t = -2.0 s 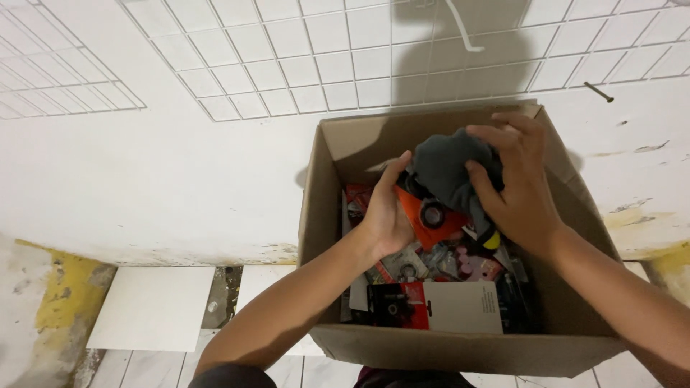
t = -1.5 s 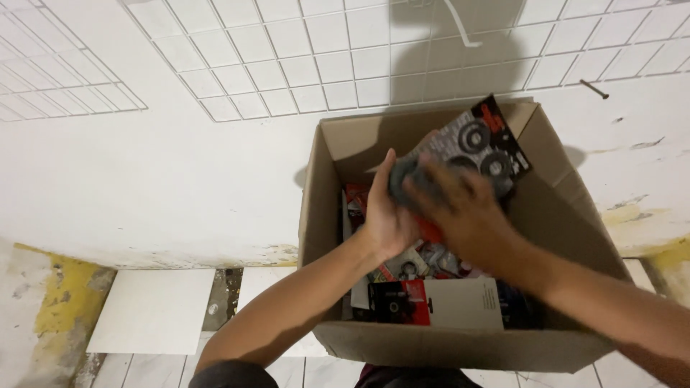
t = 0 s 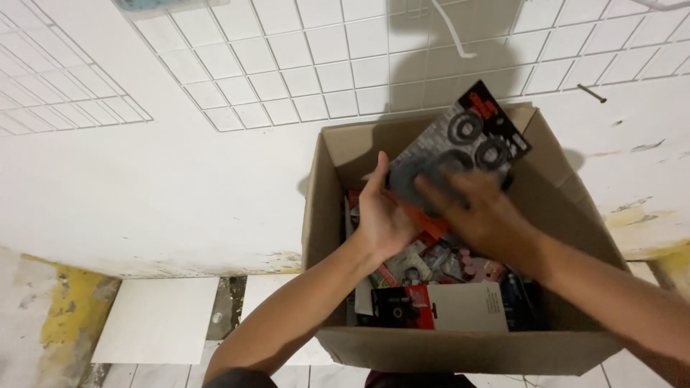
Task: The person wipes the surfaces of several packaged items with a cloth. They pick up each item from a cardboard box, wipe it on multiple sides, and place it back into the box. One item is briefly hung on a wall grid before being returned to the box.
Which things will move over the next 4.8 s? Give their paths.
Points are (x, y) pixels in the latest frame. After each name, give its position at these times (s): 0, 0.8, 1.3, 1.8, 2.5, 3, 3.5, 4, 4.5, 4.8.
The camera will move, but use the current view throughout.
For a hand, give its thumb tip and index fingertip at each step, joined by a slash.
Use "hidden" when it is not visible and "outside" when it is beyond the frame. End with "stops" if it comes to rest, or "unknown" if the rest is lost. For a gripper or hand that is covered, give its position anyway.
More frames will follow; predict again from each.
dark grey cloth: (429, 181) (429, 182) (434, 168) (433, 164) (496, 109) (484, 116) (480, 119) (471, 123) (445, 150) (413, 185)
orange and black pack of ring seals: (455, 160) (460, 160) (456, 151) (452, 156) (450, 169) (437, 156) (431, 150) (427, 152) (427, 147) (424, 153)
left hand: (376, 154)/(421, 156) (377, 146)/(427, 152) (379, 144)/(424, 148) (380, 138)/(432, 143) (385, 140)/(438, 152) (360, 140)/(420, 151) (359, 141)/(408, 145) (350, 140)/(408, 152) (348, 149)/(401, 160) (357, 147)/(401, 154)
right hand: (441, 200)/(416, 184) (430, 213)/(418, 199) (438, 185)/(429, 182) (443, 180)/(412, 173) (499, 125)/(483, 99) (493, 139)/(479, 123) (481, 140)/(483, 139) (482, 154)/(466, 135) (466, 168)/(426, 147) (410, 212)/(402, 203)

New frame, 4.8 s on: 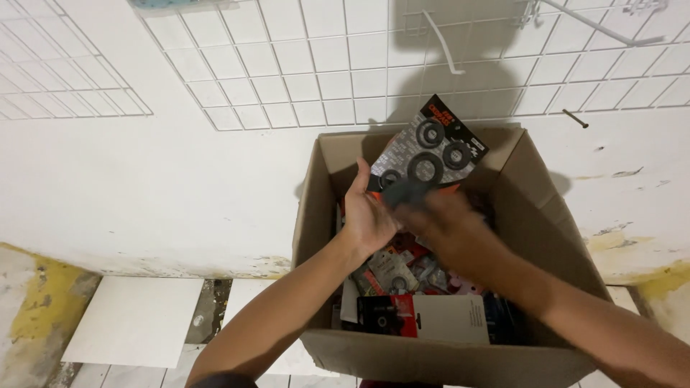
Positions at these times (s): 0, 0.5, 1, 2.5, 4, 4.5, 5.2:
dark grey cloth: (414, 197) (433, 169) (435, 173) (428, 167) (442, 148) (451, 141) (401, 200)
orange and black pack of ring seals: (426, 167) (430, 171) (425, 181) (424, 198) (423, 193) (421, 190) (430, 187)
left hand: (362, 158)/(403, 167) (362, 149)/(416, 168) (364, 155)/(412, 166) (370, 156)/(424, 178) (374, 171)/(414, 177) (364, 159)/(407, 173) (368, 174)/(412, 191)
right hand: (410, 223)/(403, 214) (431, 186)/(416, 186) (432, 195)/(422, 189) (432, 184)/(417, 183) (460, 183)/(444, 146) (469, 169)/(449, 137) (391, 223)/(383, 231)

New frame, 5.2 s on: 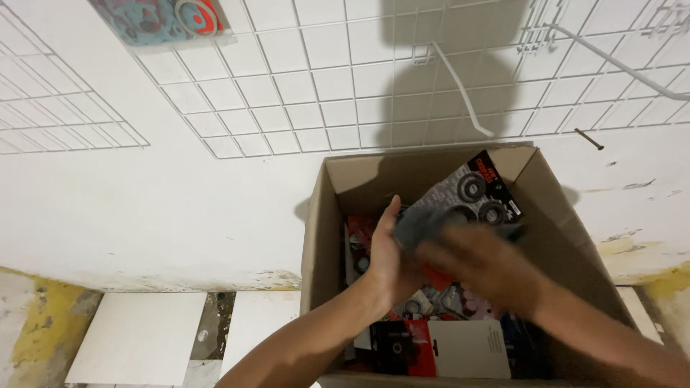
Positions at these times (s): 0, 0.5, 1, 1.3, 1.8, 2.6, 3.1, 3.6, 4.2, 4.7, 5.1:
dark grey cloth: (433, 226) (443, 210) (446, 200) (457, 199) (461, 190) (430, 232) (436, 224) (450, 202) (459, 211) stops
orange and black pack of ring seals: (461, 211) (451, 218) (443, 213) (448, 202) (442, 195) (435, 189) (438, 188) (450, 200) (467, 199) stops
left hand: (395, 198)/(443, 215) (394, 201)/(439, 204) (383, 195)/(426, 201) (388, 194)/(424, 196) (381, 184)/(422, 184) (378, 181)/(424, 187) (381, 183)/(427, 186) (401, 190)/(442, 192) (413, 198)/(454, 201) (413, 185)/(442, 195) (404, 181)/(430, 196)
right hand: (426, 252)/(415, 258) (449, 231)/(428, 225) (454, 226)/(441, 217) (459, 215)/(454, 223) (460, 208)/(447, 206) (444, 265)/(423, 258) (435, 258)/(427, 240) (452, 240)/(447, 238) (451, 251)/(431, 224) (456, 243)/(426, 231) (436, 239)/(429, 241)

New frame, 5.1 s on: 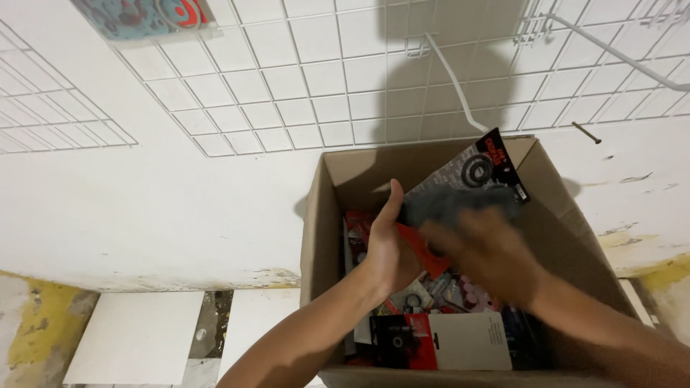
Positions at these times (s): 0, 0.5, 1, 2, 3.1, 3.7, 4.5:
dark grey cloth: (457, 208) (457, 201) (456, 221) (450, 225) (451, 215) (512, 176) (518, 168)
orange and black pack of ring seals: (461, 198) (457, 204) (463, 198) (467, 204) (437, 180) (435, 190) (437, 213)
left hand: (401, 177)/(427, 192) (395, 179)/(442, 192) (393, 178)/(435, 212) (399, 192)/(438, 205) (368, 175)/(405, 172) (375, 180)/(376, 168) (428, 208)/(435, 161)
right hand: (433, 235)/(426, 238) (439, 225)/(440, 235) (438, 261)/(418, 251) (435, 263)/(406, 246) (441, 251)/(438, 243) (499, 176)/(512, 147) (537, 158)/(523, 141)

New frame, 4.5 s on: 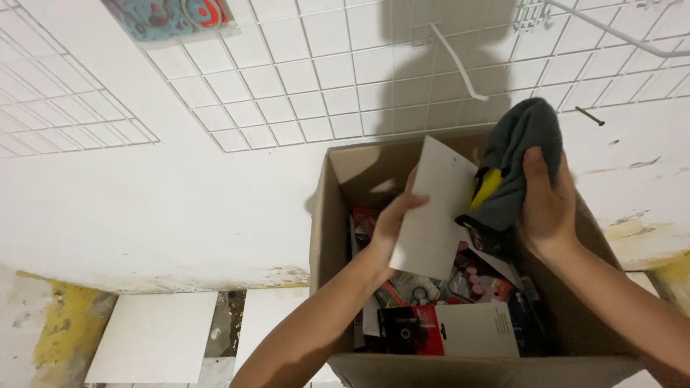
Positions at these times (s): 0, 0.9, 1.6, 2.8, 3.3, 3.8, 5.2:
dark grey cloth: (515, 164) (433, 234) (483, 174) (431, 252) (435, 248) (428, 251) (445, 196)
orange and black pack of ring seals: (436, 209) (443, 208) (441, 226) (422, 204) (415, 201) (420, 203) (429, 229)
left hand: (426, 205)/(434, 159) (418, 177)/(435, 189) (426, 193)/(462, 204) (381, 185)/(393, 192) (376, 176)/(392, 185) (380, 181)/(392, 186) (415, 204)/(433, 203)
right hand: (533, 153)/(520, 137) (410, 251)/(433, 240) (474, 193)/(474, 151) (429, 286)/(411, 273) (434, 275)/(416, 264) (426, 289)/(406, 275) (474, 200)/(429, 211)

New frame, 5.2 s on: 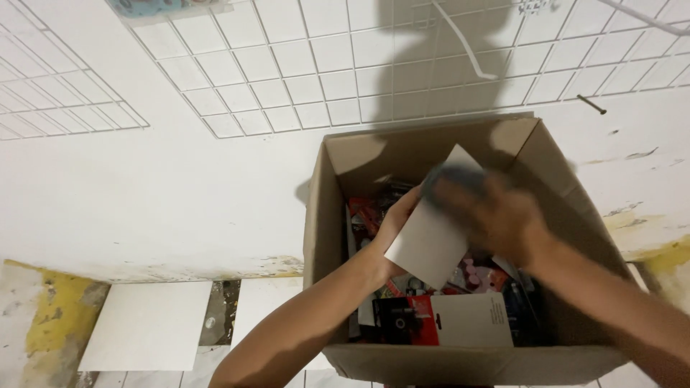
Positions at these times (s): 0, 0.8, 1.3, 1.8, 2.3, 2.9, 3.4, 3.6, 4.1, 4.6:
dark grey cloth: (453, 188) (458, 177) (477, 166) (470, 168) (460, 180) (469, 184) (491, 178) (496, 174) (452, 185) (485, 149)
orange and black pack of ring seals: (436, 221) (433, 218) (435, 221) (433, 211) (432, 199) (437, 207) (441, 189) (440, 187) (454, 177) (468, 202)
left hand: (422, 195)/(440, 194) (420, 185)/(432, 191) (432, 182)/(444, 192) (421, 175)/(432, 195) (410, 166)/(415, 186) (419, 168)/(436, 173) (424, 187)/(397, 164) (424, 163)/(400, 163) (432, 192)/(446, 171) (446, 196)/(456, 171)
right hand: (482, 192)/(436, 202) (456, 206)/(444, 169) (462, 203)/(454, 165) (456, 196)/(446, 171) (447, 205)/(444, 188) (456, 176)/(462, 149) (455, 196)/(475, 149) (461, 192)/(477, 154) (453, 197)/(441, 167) (475, 169)/(464, 145)

